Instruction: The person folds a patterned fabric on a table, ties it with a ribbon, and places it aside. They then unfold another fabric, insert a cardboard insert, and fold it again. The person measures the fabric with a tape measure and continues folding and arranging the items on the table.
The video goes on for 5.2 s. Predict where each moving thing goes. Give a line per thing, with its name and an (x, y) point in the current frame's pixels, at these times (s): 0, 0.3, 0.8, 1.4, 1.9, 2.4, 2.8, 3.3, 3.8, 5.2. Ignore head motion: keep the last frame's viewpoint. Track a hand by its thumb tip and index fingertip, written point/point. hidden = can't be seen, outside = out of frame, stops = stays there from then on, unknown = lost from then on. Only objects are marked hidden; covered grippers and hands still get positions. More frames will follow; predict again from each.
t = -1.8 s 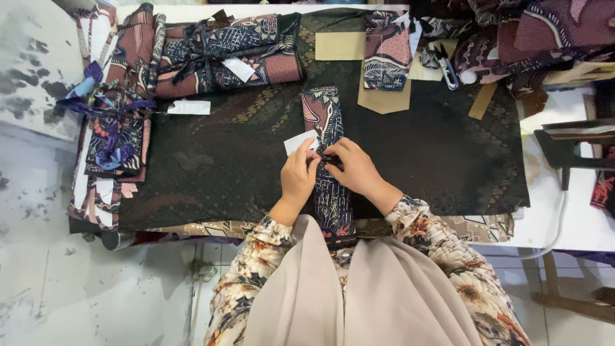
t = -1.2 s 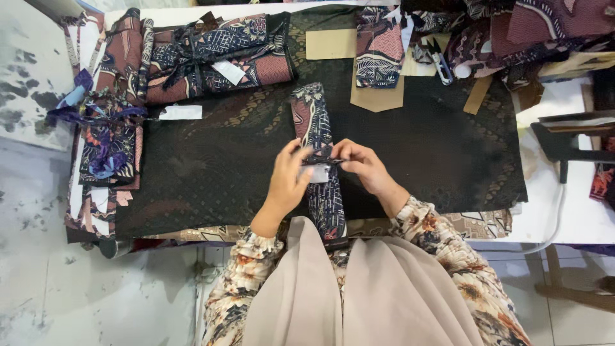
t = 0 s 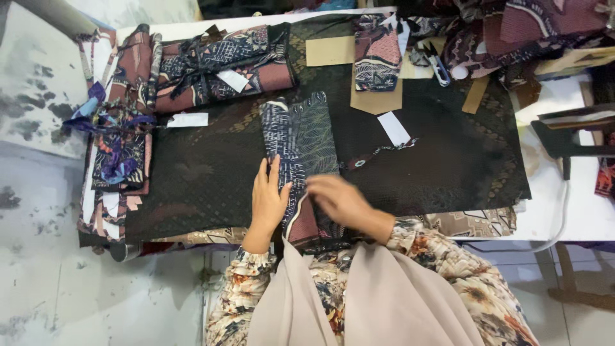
maroon and navy batik fabric bundle: (304, 171) (303, 175) (286, 174) (277, 172) (301, 164) (289, 164) (285, 173) (284, 171) (290, 172) (291, 165)
fabric tie with white tag: (389, 144) (387, 144) (383, 59) (296, 88) (297, 70) stops
left hand: (290, 183)/(276, 155) (303, 191)/(311, 179) (247, 195)/(249, 176) (286, 195)/(269, 182) (258, 185)/(234, 163) (226, 187)/(205, 165) (310, 239)/(312, 205) (316, 239)/(320, 202) (318, 240)/(314, 196) (292, 222)/(277, 183)
right hand: (318, 199)/(309, 188) (365, 162)/(361, 156) (396, 26)/(392, 18) (333, 89)/(337, 72) (362, 150)/(360, 146) (375, 160)/(372, 148) (368, 140)/(375, 130) (300, 138)/(295, 118) (303, 137)/(311, 128) (335, 136)/(329, 117)

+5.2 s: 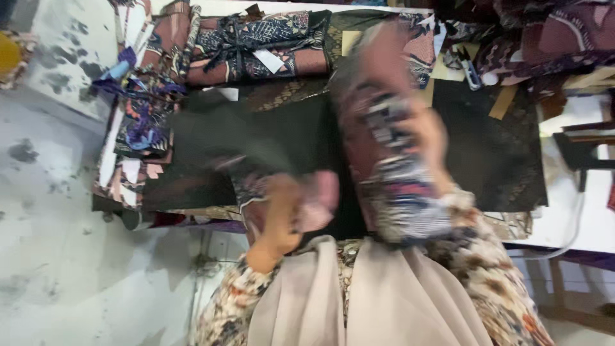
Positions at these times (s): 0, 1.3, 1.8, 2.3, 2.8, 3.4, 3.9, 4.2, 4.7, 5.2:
maroon and navy batik fabric bundle: (322, 159) (334, 155) (321, 147) (285, 200) (166, 99) (251, 160) (255, 142) (248, 141) (266, 154) (266, 154)
long rectangular cardboard template: (354, 42) (354, 42) (354, 42) (354, 42) (354, 42) (354, 42) (354, 42) (354, 42) (354, 42) (379, 33)
left hand: (316, 216)/(307, 175) (301, 156)/(305, 150) (336, 90)/(347, 65) (135, 220)/(108, 198) (44, 179)/(41, 164) (237, 250)/(244, 231) (236, 116)/(224, 96) (229, 115)/(211, 95) (229, 118)/(210, 96) (367, 23)/(367, 12)
right hand: (370, 135)/(364, 114) (306, 188)/(302, 140) (505, 113)/(476, 64) (391, 114)/(378, 93) (278, 62)/(255, 57) (336, 179)/(317, 175) (293, 178)/(279, 150) (295, 182)/(282, 154) (385, 57)/(409, 29) (391, 57)/(417, 32)

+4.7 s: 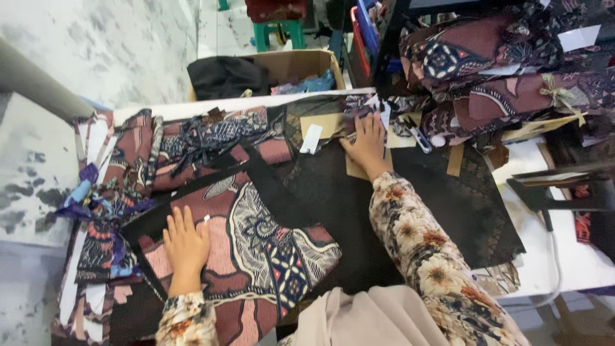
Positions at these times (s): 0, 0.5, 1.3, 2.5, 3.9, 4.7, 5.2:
long rectangular cardboard template: (327, 126) (331, 122) (270, 92) (238, 248) (236, 244) (227, 239) (226, 238)
left hand: (205, 222)/(183, 204) (320, 117)/(318, 107) (235, 95)/(230, 96) (251, 300)/(228, 281) (257, 310)/(252, 292) (254, 307)/(250, 290) (255, 304)/(250, 287)
right hand: (341, 140)/(356, 116) (347, 139)/(364, 116) (349, 142)/(367, 117) (234, 230)/(216, 212) (201, 241)/(189, 217) (196, 240)/(183, 215) (195, 239)/(181, 215)

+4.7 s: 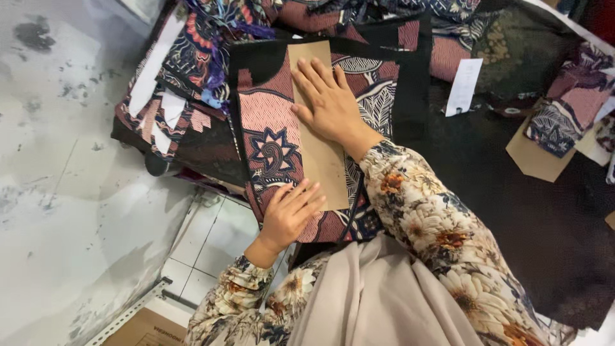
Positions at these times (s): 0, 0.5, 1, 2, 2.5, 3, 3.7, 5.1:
long rectangular cardboard template: (318, 126) (319, 125) (320, 127) (316, 136) (316, 115) (317, 119) (316, 118) (351, 117)
small round white chalk: outside outside outside outside outside (600, 142) (342, 162) hidden
left hand: (316, 212)/(322, 196) (318, 211)/(324, 194) (319, 212)/(326, 195) (321, 195)/(324, 172) (321, 181)/(324, 158) (328, 183)/(324, 159) (332, 185)/(327, 158) (327, 173)/(311, 162)
right hand: (294, 108)/(296, 70) (294, 107)/(295, 69) (294, 108)/(295, 69) (440, 109)/(459, 90) outside (601, 142)/(610, 134) (346, 163)/(344, 158) (405, 158)/(407, 170)

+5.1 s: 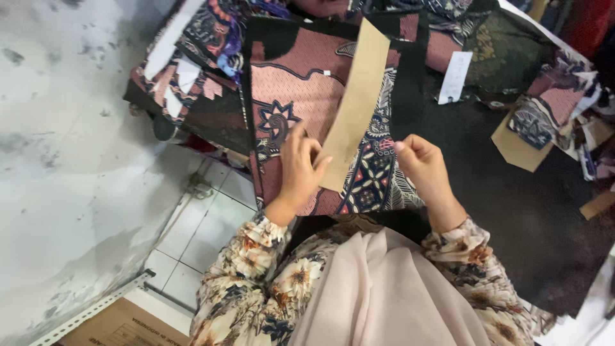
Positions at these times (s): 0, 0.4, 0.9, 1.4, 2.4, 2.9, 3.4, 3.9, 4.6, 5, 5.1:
long rectangular cardboard template: (355, 106) (319, 158) (292, 139) (297, 144) stops
left hand: (328, 158)/(314, 145) (303, 205)/(293, 183) (267, 166)/(263, 152) (272, 40)/(262, 40) (268, 77)/(267, 53) (271, 56)/(256, 48) (270, 45)/(260, 50) (270, 42)/(257, 48) (266, 47)/(260, 48) (243, 123)/(247, 125) (273, 181)/(274, 167)
right hand: (402, 145)/(403, 157) (323, 133)/(324, 99) (284, 114)/(283, 82) (288, 119)/(285, 87) (282, 121)/(282, 82) (283, 122)/(282, 85) (283, 117)/(283, 87) stops

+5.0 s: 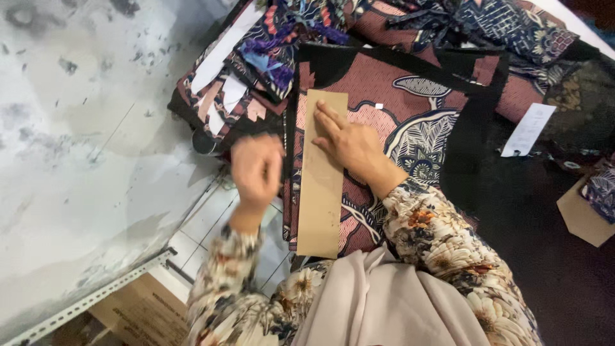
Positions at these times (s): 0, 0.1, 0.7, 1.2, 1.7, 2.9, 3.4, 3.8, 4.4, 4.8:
left hand: (274, 151)/(277, 154) (296, 212)/(299, 199) (316, 256)/(325, 236) (322, 257)/(326, 235) (323, 254)/(327, 233) (321, 253)/(328, 232) (329, 250)/(327, 225) (337, 203)/(329, 189) (350, 215)/(331, 183) (350, 217)/(332, 184)

